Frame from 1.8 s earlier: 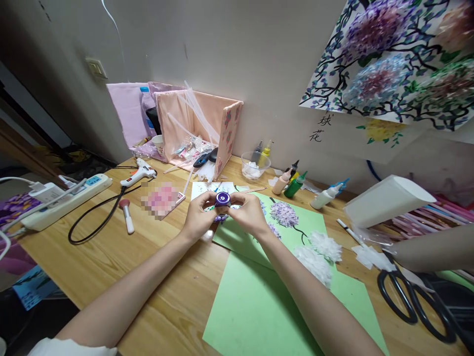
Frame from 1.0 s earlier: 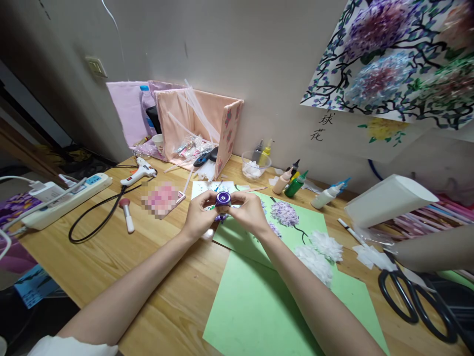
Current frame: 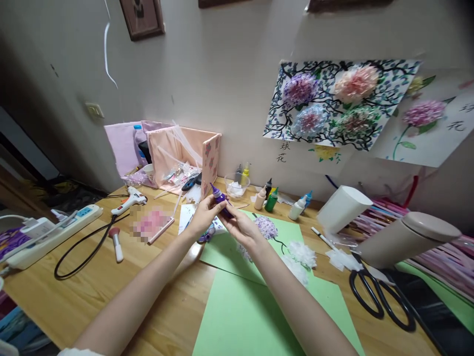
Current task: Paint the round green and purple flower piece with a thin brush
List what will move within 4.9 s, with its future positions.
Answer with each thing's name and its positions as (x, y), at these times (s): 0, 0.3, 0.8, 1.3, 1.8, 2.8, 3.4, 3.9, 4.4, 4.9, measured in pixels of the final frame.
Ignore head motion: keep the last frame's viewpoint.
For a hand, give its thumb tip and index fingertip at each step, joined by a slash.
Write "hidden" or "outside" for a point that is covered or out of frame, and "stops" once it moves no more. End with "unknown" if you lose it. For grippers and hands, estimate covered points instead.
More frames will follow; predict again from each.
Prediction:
purple paint bottle: (220, 199) (233, 192) (247, 186) (246, 189) (248, 187) (247, 190) (250, 189) (252, 197) (255, 201) (285, 203)
left hand: (228, 202)/(228, 195) (239, 192)/(239, 189) (254, 186)/(251, 184) (247, 174)/(250, 175) (253, 176)/(255, 177) (258, 179)/(252, 178) (262, 182)/(250, 179) (259, 177)/(261, 180) (257, 181)/(261, 179) (190, 217)/(188, 218)
right hand: (224, 201)/(223, 199) (230, 202)/(229, 199) (241, 193)/(238, 190) (242, 196)/(237, 192) (242, 193)/(237, 191) (238, 196)/(239, 191) (243, 192)/(243, 192) (256, 191)/(240, 195) (261, 193)/(237, 199) (278, 207)/(283, 202)

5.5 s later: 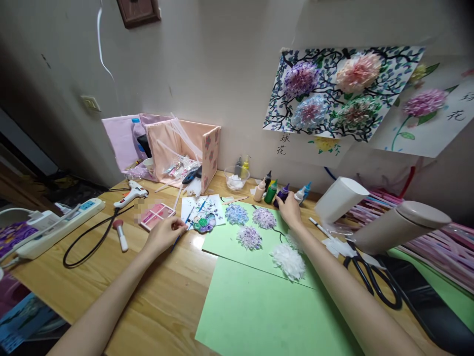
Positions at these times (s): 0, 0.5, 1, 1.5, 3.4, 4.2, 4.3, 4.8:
left hand: (188, 225)/(185, 228) (188, 226)/(183, 230) (192, 226)/(188, 232) (199, 211)/(197, 212) (191, 215)/(187, 214) stops
right hand: (278, 196)/(283, 195) (283, 214)/(281, 202) (254, 239)/(245, 241) (241, 234)/(232, 237) (224, 233)/(215, 231) (215, 234)/(210, 233) (215, 233)/(211, 234) (218, 235)/(213, 236)

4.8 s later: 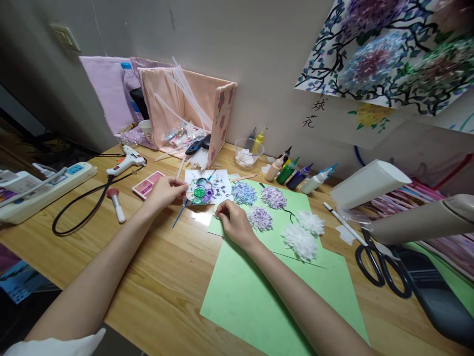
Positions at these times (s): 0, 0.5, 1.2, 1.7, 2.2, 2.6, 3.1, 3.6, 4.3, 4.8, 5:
flower-shaped palette with green and purple paint: (201, 192) (200, 191) (200, 191) (200, 192) (201, 193) (203, 194) (204, 194) (211, 197) (213, 199) (215, 199) (210, 196)
small white tissue wad: hidden hidden hidden (250, 198) (249, 195) (248, 192) (258, 194) (236, 203) (230, 203) stops
left hand: (193, 188)/(189, 187) (192, 188)/(188, 188) (191, 187)/(189, 187) (192, 188)/(189, 187) (195, 190)/(190, 188) (196, 190)/(192, 188) (197, 190)/(193, 189) (204, 191)/(199, 192) stops
right hand: (224, 213)/(218, 213) (218, 213)/(221, 213) (221, 216)/(219, 218) (252, 199)/(256, 203) (245, 222)/(239, 227) (248, 192)/(258, 191) (256, 193)/(264, 190) (237, 198)/(246, 201) (228, 204)/(236, 205) (230, 207)/(244, 207) (231, 205)/(245, 205)

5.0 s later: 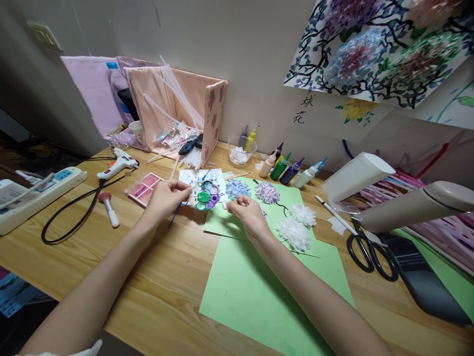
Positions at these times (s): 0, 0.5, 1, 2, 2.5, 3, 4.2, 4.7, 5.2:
flower-shaped palette with green and purple paint: (205, 196) (207, 196) (201, 191) (206, 197) (205, 196) (213, 208) (171, 178) (212, 207) (215, 212)
thin blue paintbrush: (173, 218) (173, 218) (173, 218) (173, 218) (173, 218) hidden (173, 227) (327, 207) (205, 187)
left hand: (194, 191)/(191, 191) (196, 192)/(193, 191) (192, 187)/(189, 188) (198, 190)/(193, 191) (196, 188)/(191, 190) (205, 197)/(201, 200) (161, 173)/(157, 173) (208, 197)/(202, 195) unknown
right hand: (226, 203)/(240, 203) (221, 202)/(230, 202) (225, 201)/(241, 201) (220, 202)/(232, 200) (226, 199)/(243, 198) (250, 142)/(247, 141) (175, 230)/(183, 230) (335, 218)/(322, 212) (203, 204)/(198, 209)

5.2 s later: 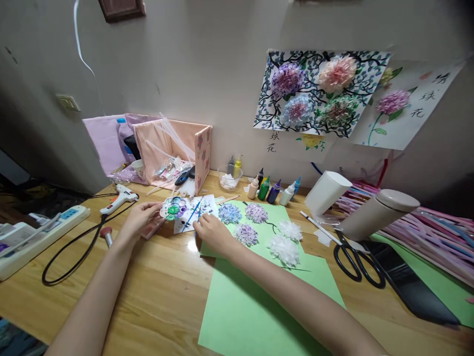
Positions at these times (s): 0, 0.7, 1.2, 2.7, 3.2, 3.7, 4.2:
white paint bottle: (287, 195) (288, 192) (298, 184) (221, 213) (219, 220) (219, 215) (218, 220)
right hand: (199, 229)/(194, 234) (288, 196)/(295, 192) (289, 188)/(299, 183) (212, 222)/(223, 219) (213, 225)/(224, 228) (214, 223)/(219, 218) (221, 225)/(218, 224)

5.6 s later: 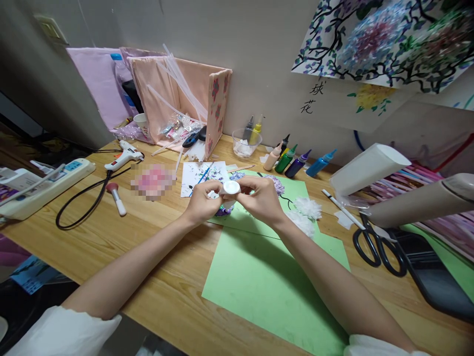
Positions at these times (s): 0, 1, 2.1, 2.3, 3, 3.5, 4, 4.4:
white paint bottle: (231, 189) (273, 176) (367, 168) (372, 175) (330, 174) (331, 169) stops
left hand: (227, 195)/(223, 201) (251, 191)/(252, 178) (389, 173)/(366, 175) (414, 157)/(391, 165) (278, 160)/(276, 166) (207, 191)/(195, 198) (198, 197)/(193, 202) (194, 197)/(191, 203)
right hand: (236, 193)/(228, 193) (277, 174)/(276, 166) (371, 182)/(354, 174) (377, 181)/(348, 175) (320, 179)/(327, 173) (338, 177)/(323, 174) (265, 146)/(250, 149) (255, 151)/(250, 160)

